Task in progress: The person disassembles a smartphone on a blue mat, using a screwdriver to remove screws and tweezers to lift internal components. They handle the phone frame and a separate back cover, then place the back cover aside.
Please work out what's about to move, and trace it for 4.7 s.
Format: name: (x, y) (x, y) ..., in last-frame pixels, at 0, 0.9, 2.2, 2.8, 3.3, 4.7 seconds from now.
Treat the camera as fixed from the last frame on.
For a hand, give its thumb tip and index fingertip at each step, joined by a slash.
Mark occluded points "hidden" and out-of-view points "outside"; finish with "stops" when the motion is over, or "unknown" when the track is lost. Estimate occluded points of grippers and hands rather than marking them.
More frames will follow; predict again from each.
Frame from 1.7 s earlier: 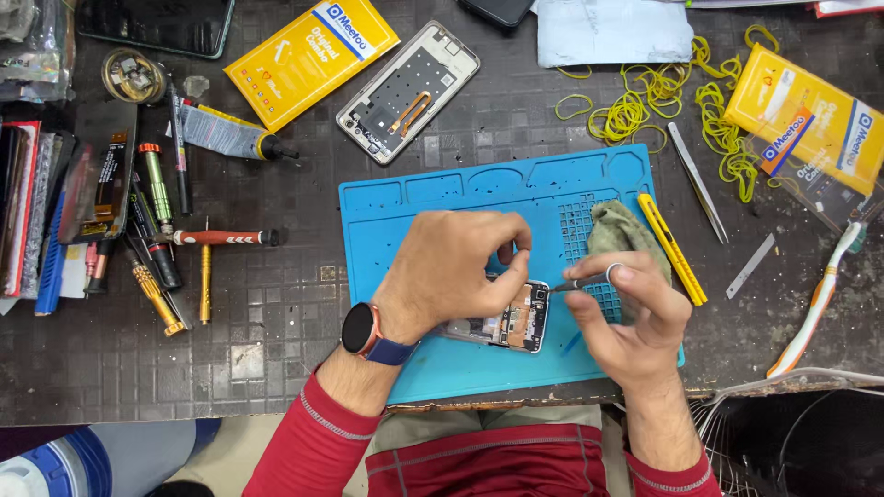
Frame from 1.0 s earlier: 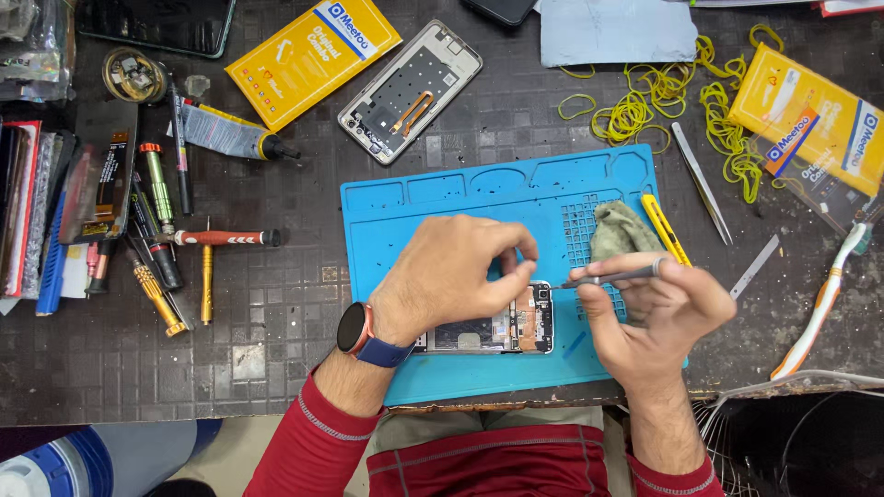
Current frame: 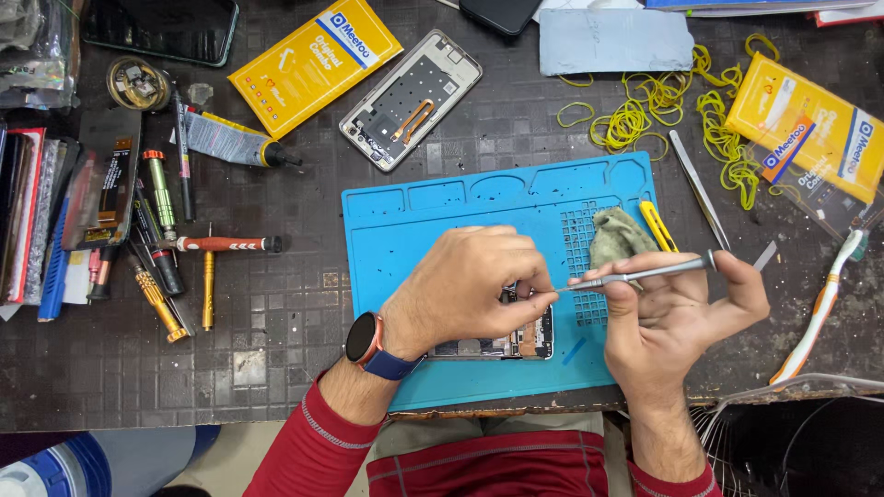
silver precision screwdriver: (638, 275) (682, 297) (673, 301) (667, 297) (657, 296) (657, 303)
left hand: (550, 304)/(533, 294) (551, 269)/(537, 295) (561, 282)/(563, 299) (557, 280)/(546, 303) stops
right hand: (612, 275)/(702, 263) (631, 292)/(794, 298) (622, 289)/(775, 296) (616, 292)/(764, 292) (610, 292)/(744, 288) (606, 296)/(749, 296)

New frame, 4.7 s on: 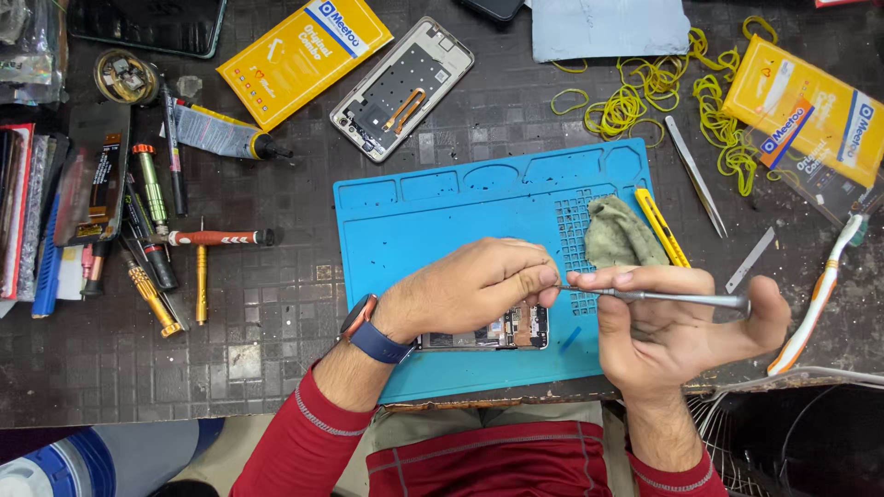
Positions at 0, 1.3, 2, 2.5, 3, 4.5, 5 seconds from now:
silver precision screwdriver: (653, 295) (593, 307) (566, 306) stops
left hand: (552, 275)/(545, 298) (534, 273)/(522, 268) (533, 276)/(523, 267) (534, 281)/(525, 271) (532, 288)/(526, 274) stops
right hand: (603, 289)/(746, 287) (570, 318)/(644, 295) (558, 312)/(617, 294) (561, 312)/(610, 294) (548, 308)/(601, 291) (550, 315)/(606, 293) (554, 308)/(608, 291)

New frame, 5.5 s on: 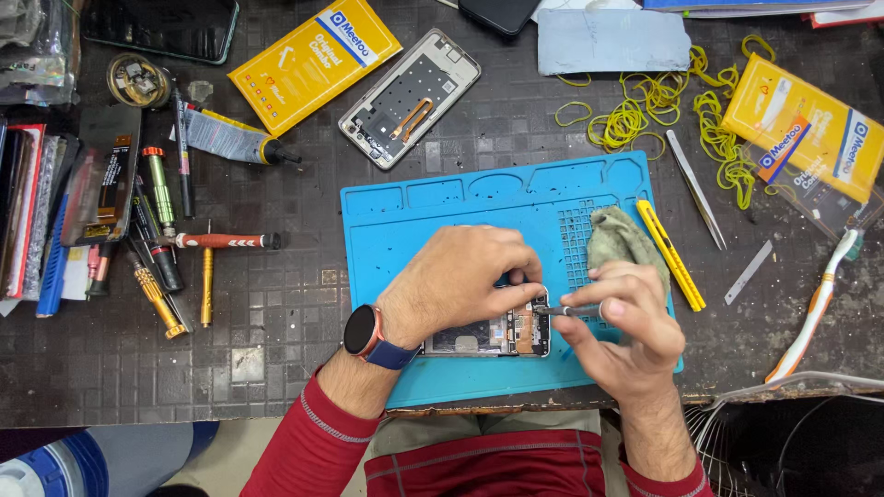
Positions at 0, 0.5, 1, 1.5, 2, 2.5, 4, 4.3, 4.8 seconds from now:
silver precision screwdriver: (575, 311) (612, 298) (665, 220) (648, 202) (664, 212) stops
opened smartphone with exposed circuitry: (478, 326) (479, 330) (476, 326) (476, 326) (476, 326) (477, 330) (500, 321) stops
left hand: (537, 295)/(529, 282) (538, 294)/(529, 281) (516, 245)/(511, 240) (516, 238)/(511, 233) (515, 240)/(510, 235) (517, 241)/(508, 234) (505, 296)/(514, 280) stops
right hand: (551, 314)/(614, 297) (588, 299)/(661, 287) (674, 256)/(723, 262) (643, 261)/(636, 256) (584, 281)/(601, 261) (514, 378)/(525, 290) (521, 359)/(536, 288) (521, 358)/(531, 288) (517, 361)/(517, 287)

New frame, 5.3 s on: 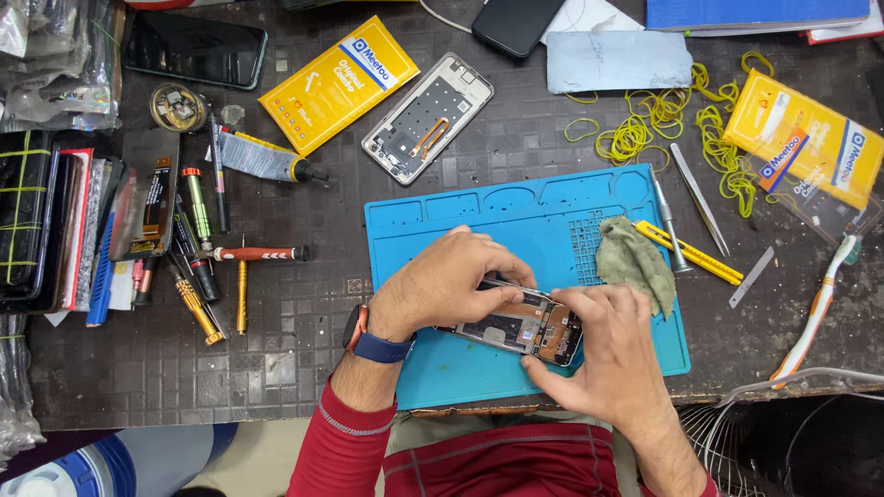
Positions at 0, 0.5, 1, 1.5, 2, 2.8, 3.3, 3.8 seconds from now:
left hand: (520, 300)/(527, 287) (518, 298)/(527, 286) (520, 298)/(526, 286) (519, 298)/(525, 286) (519, 303)/(526, 291) (539, 310)/(519, 298) stops
right hand: (527, 358)/(556, 291) (528, 359)/(555, 296) (529, 355)/(571, 294) (539, 349)/(574, 290) (556, 333)/(570, 296) (560, 322)/(562, 302) stops

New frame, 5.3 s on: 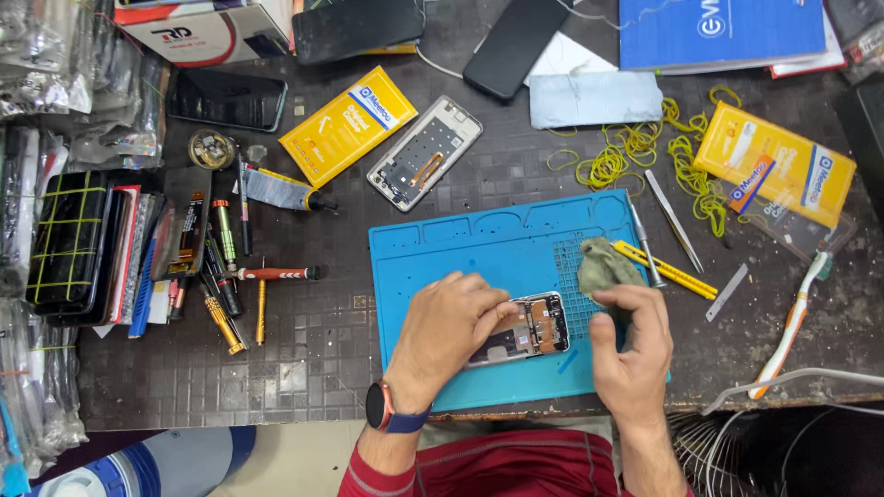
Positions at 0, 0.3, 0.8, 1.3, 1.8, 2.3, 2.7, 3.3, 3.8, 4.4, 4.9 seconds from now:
opened smartphone with exposed circuitry: (506, 331) (506, 331) (507, 329) (502, 329) (502, 329) (502, 329) (499, 326) (479, 331) (421, 311) stops
white phone back cover with orange flex cable: (424, 153) (424, 153) (424, 153) (424, 153) (424, 153) (434, 151) (433, 164) (414, 200) (407, 207) (504, 284) (520, 311)
left hand: (513, 312)/(504, 306) (510, 308)/(508, 291) (485, 313)/(498, 297) (472, 294)/(465, 268) (422, 207)/(374, 158) (418, 200)/(379, 151) (418, 219)/(375, 168) (397, 258)/(345, 206) (395, 266)/(339, 214) (475, 335)/(437, 269) (487, 362)/(461, 290)
right hand: (596, 313)/(604, 299) (594, 312)/(600, 299) (589, 315)/(597, 301) (586, 317)/(593, 301) (582, 316)/(588, 300) (586, 312)/(592, 298) (537, 351)/(561, 290) (488, 365)/(514, 289) (395, 355)/(454, 292) (577, 312)/(594, 281) (587, 310)/(584, 286)

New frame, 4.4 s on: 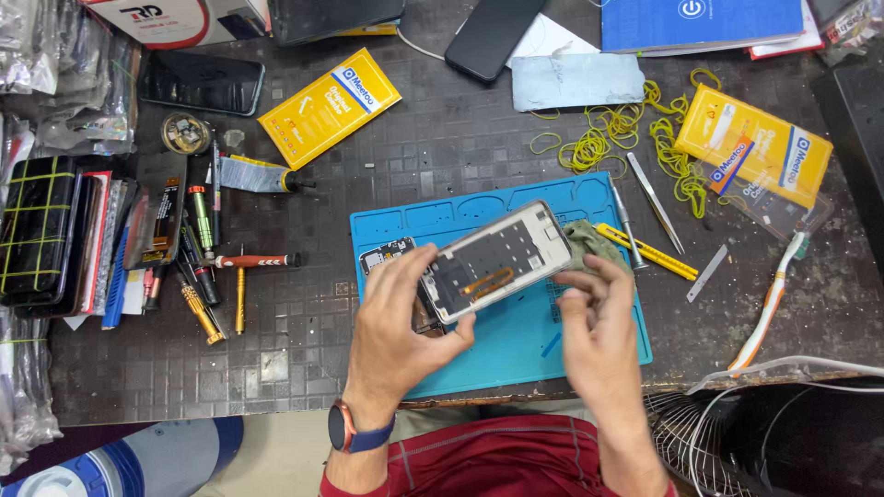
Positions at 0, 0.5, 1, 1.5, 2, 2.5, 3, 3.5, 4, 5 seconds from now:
white phone back cover with orange flex cable: (495, 261) (511, 291) (516, 282) (518, 279) (524, 277) (531, 279) (525, 275) (522, 272) (520, 278) (518, 283)
left hand: (467, 316)/(429, 249) (478, 343)/(452, 271) (457, 335)/(401, 268) (434, 332)/(389, 270) (466, 313)/(443, 264) (464, 302)/(456, 276) (462, 300)/(452, 272) (458, 296)/(447, 264) (452, 292)/(442, 264) (453, 291)/(444, 266)
right hand: (568, 294)/(585, 263) (578, 293)/(576, 270) (586, 285)/(580, 265) (586, 285)/(584, 263) (592, 284)/(587, 263) (595, 281)/(587, 268) (590, 284)/(585, 258) (593, 291)/(597, 254) (587, 293)/(588, 262) (585, 307)/(585, 281)

